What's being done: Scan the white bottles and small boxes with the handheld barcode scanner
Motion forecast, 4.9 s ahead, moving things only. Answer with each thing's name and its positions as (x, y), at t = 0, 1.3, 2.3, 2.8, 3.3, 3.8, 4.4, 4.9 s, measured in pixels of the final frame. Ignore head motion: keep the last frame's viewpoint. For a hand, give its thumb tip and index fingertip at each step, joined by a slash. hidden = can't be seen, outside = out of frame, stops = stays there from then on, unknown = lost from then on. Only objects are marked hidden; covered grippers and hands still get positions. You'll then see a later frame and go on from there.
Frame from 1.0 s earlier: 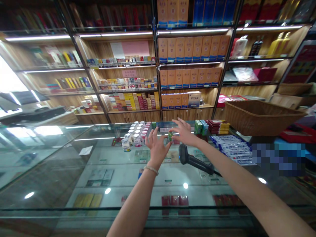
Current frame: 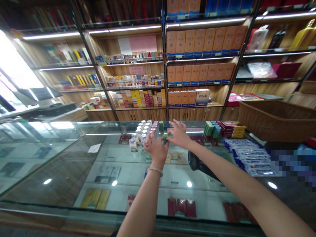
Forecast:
small green gum pack: (165, 138) (161, 129) (161, 128) stops
right hand: (168, 138)/(169, 136) (163, 129)/(163, 128) (162, 126)/(161, 125) (162, 126)/(160, 124) (162, 127)/(160, 124) stops

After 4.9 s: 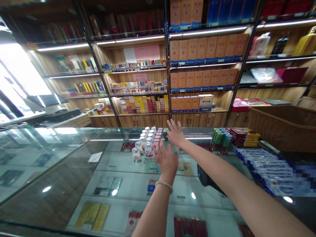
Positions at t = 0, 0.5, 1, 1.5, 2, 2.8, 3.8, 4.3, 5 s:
left hand: (173, 153)/(171, 146) (174, 152)/(171, 145) (179, 151)/(176, 144) (187, 152)/(184, 142) (193, 153)/(190, 144) (196, 155)/(195, 146) (215, 135)/(214, 126) (215, 136)/(218, 126) (217, 135)/(219, 133)

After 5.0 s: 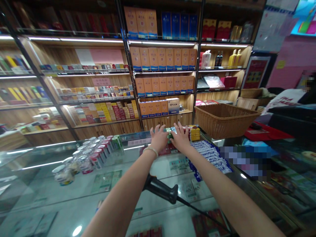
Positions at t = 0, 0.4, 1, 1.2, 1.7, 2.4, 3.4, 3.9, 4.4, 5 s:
small green gum pack: (169, 136) (170, 135) (161, 138) (156, 141) (141, 152) (143, 153) (142, 159) (142, 157) (139, 154) (138, 156)
black handheld barcode scanner: (157, 187) (157, 187) (157, 187) (157, 187) (157, 187) (157, 187) (157, 187) (157, 187) (157, 187) (153, 179)
left hand: (166, 138)/(169, 136) (166, 137)/(169, 137) (158, 140)/(160, 137) (151, 142)/(154, 139) (136, 156)/(139, 151) (139, 164)/(135, 158) (137, 167)/(135, 164) (135, 164)/(135, 157) (131, 162)/(130, 157) (131, 163)/(131, 158)
right hand: (172, 138)/(171, 133) (173, 137)/(171, 135) (165, 139)/(165, 138) (159, 140)/(159, 139) (145, 153)/(144, 151) (151, 148)/(152, 147) (152, 155)/(147, 151) (152, 154)/(150, 150) (145, 174)/(149, 146) (150, 190)/(157, 175)

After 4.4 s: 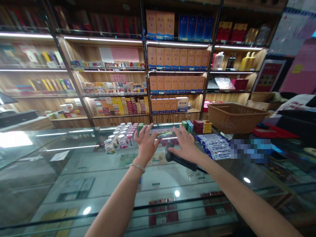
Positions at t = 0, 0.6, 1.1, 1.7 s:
black handheld barcode scanner: (178, 158) (175, 155) (180, 142) (172, 149)
right hand: (170, 148)/(174, 128) (173, 162)/(177, 153) (181, 149)/(180, 142) (173, 159)/(171, 150)

